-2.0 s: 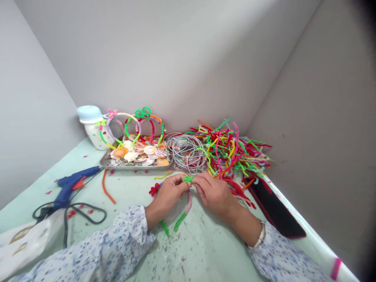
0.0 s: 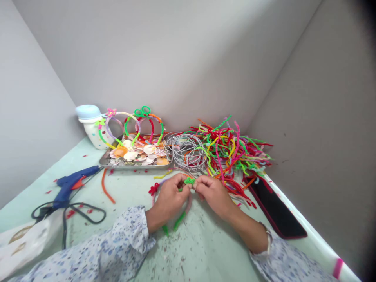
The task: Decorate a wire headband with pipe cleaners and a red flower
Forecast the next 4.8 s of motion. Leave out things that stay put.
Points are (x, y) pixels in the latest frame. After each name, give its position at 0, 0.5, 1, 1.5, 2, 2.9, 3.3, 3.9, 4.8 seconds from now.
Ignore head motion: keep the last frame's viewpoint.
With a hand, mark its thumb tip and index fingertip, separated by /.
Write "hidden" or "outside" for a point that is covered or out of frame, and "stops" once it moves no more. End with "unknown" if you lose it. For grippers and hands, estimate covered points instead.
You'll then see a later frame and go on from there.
right hand: (196, 185)/(197, 192) (198, 182)/(196, 177) (197, 185)/(193, 185) (193, 185)/(191, 183) (194, 183)/(193, 184) (194, 189)/(194, 192) (196, 191)/(195, 192) (195, 183)/(196, 185) (194, 181)/(194, 181)

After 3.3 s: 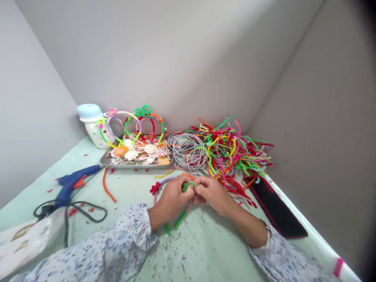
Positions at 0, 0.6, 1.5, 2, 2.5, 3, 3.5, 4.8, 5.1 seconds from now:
left hand: (192, 188)/(195, 192) (194, 184)/(196, 187) (194, 183)/(194, 186) (189, 179)/(189, 181) (190, 182)/(189, 185) (188, 179)/(188, 183) (190, 183)/(189, 186) (195, 182)/(192, 184) (195, 183)/(193, 183)
right hand: (196, 190)/(196, 191) (196, 182)/(196, 185) (194, 180)/(195, 180) (194, 185)/(194, 189) (194, 187)/(194, 188) (199, 186)/(191, 184) (199, 188)/(190, 187) (199, 185)/(192, 180) (199, 185)/(192, 182)

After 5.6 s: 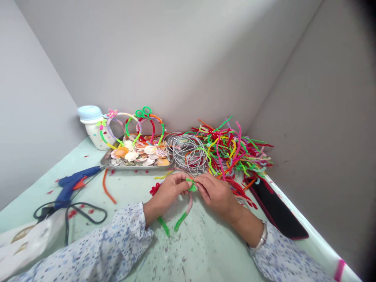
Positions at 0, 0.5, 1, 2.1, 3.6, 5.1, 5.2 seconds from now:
left hand: (193, 184)/(192, 186) (193, 185)/(193, 184) (193, 185)/(191, 187) (190, 183)/(190, 186) (191, 192)/(194, 193) (194, 191)/(192, 193) (194, 190)/(192, 192)
right hand: (199, 185)/(193, 182) (199, 185)/(194, 182) (199, 186)/(194, 183) (199, 186)/(192, 180) (199, 189)/(201, 195) (200, 190)/(195, 191) (200, 188)/(196, 189)

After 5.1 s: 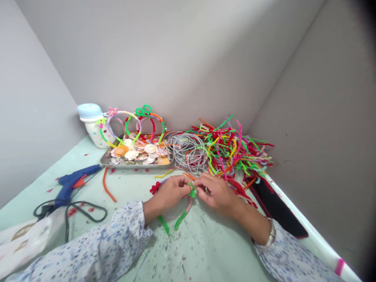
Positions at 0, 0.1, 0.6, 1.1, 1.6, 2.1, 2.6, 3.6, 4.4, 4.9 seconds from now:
small green pipe cleaner flower: (193, 190) (193, 189) (190, 180) (188, 183) (189, 183) (188, 181) (188, 182) (190, 180) (190, 177) (192, 179)
left hand: (194, 190)/(192, 192) (194, 189)/(192, 191) (192, 184)/(193, 183) (192, 187)/(193, 187) (193, 186)/(193, 185) (190, 185)/(191, 182) (192, 185)/(191, 182) (193, 183)/(195, 182) (191, 184)/(194, 179) (194, 182)/(193, 179)
right hand: (200, 189)/(195, 190) (200, 187)/(196, 188) (197, 181)/(195, 181) (194, 183)/(194, 186) (194, 184)/(193, 183) (194, 183)/(195, 185) (194, 182)/(194, 185) (197, 185)/(196, 186) (195, 180)/(195, 178) (195, 178)/(197, 179)

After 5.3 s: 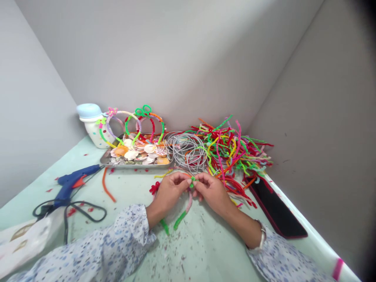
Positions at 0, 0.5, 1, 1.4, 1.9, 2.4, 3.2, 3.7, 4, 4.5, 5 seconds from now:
left hand: (192, 180)/(192, 184) (195, 184)/(194, 184) (192, 179)/(193, 180) (192, 179)/(192, 185) (192, 178)/(190, 185) (192, 178)/(191, 183) (194, 183)/(195, 183) (192, 183)/(195, 179) (193, 184)/(196, 183) (197, 187)/(198, 184) (193, 188)/(197, 189)

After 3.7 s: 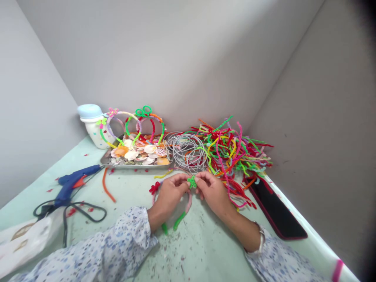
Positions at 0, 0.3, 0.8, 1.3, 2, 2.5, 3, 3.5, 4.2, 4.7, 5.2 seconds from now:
left hand: (192, 184)/(195, 180) (193, 185)/(196, 184) (197, 187)/(198, 185) (193, 188)/(197, 190) (193, 186)/(194, 189) (192, 181)/(193, 187) (191, 179)/(193, 182) (190, 179)/(190, 185) (191, 178)/(192, 181) (189, 178)/(190, 180) (193, 182)/(193, 187)
right hand: (196, 178)/(195, 180) (196, 179)/(195, 182) (195, 178)/(194, 182) (193, 183)/(189, 183) (197, 172)/(193, 175) (194, 177)/(192, 181) (194, 181)/(191, 184) (191, 181)/(188, 186) (191, 181)/(189, 185) (190, 180)/(188, 184) (193, 175)/(191, 180)

